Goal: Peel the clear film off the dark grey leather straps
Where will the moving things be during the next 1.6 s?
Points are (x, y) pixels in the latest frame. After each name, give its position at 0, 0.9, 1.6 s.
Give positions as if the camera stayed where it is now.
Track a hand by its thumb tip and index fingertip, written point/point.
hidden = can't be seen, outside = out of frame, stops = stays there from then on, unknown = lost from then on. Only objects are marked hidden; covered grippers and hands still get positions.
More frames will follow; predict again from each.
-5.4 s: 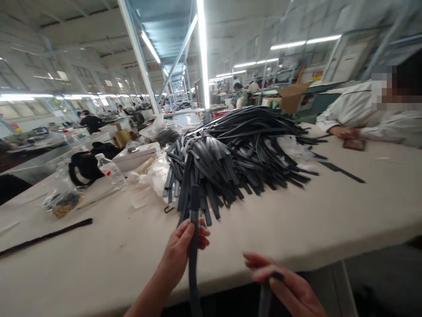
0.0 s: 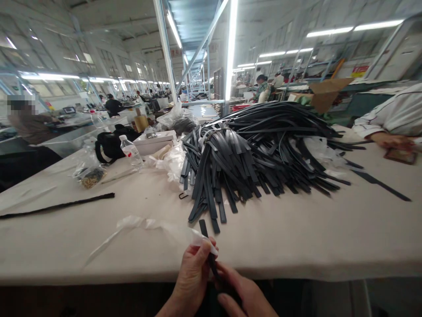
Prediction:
dark grey leather strap: (215, 267) (206, 264) (183, 261)
clear plastic film sleeve: (152, 225) (141, 226) (124, 225)
left hand: (206, 240)/(209, 241) (178, 239)/(179, 242) (185, 264)/(190, 263)
right hand: (216, 286)/(208, 273) (218, 279)/(218, 291) (216, 284)/(206, 264)

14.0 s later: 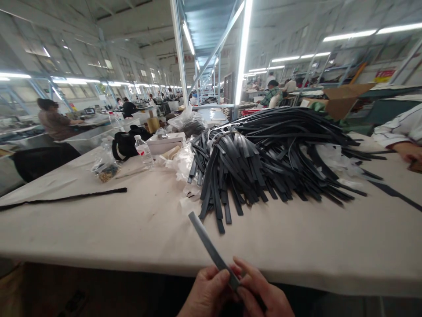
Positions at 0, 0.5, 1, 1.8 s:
dark grey leather strap: (219, 262) (174, 270) outside (155, 302)
clear plastic film sleeve: (193, 216) (135, 239) outside (136, 297)
left hand: (226, 270)/(235, 272) (151, 263)/(155, 254) outside (148, 299)/(149, 294)
right hand: (245, 292)/(235, 264) (190, 280)/(178, 255) (163, 316)/(163, 316) outside/(146, 302)

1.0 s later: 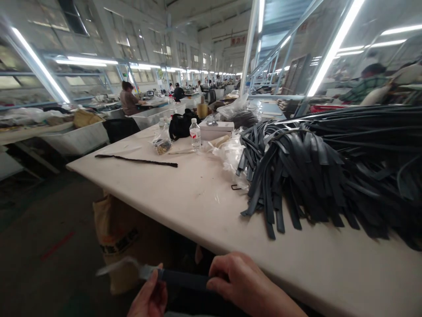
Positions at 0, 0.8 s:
dark grey leather strap: (186, 280) (202, 271)
clear plastic film sleeve: (129, 265) (185, 257)
left hand: (162, 280)/(158, 271) (193, 264)/(195, 261)
right hand: (216, 288)/(215, 289) (210, 288)/(199, 268)

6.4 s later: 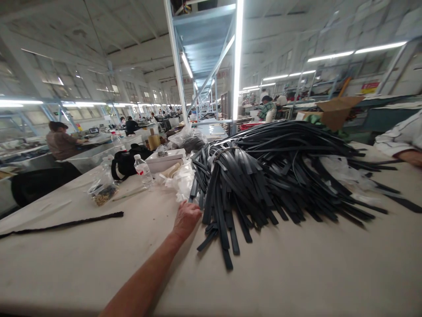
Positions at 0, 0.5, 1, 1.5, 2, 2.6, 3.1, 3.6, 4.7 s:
dark grey leather strap: hidden hidden outside (229, 272) (228, 245) (230, 231) (254, 254) outside outside
clear plastic film sleeve: (188, 195) (191, 234) (186, 250) (203, 284) (214, 257) (221, 288) outside outside outside
left hand: (200, 214)/(204, 215) (188, 268)/(195, 269) (174, 272)/(183, 274) (184, 249)/(192, 240) (217, 281)/(219, 279) outside unknown

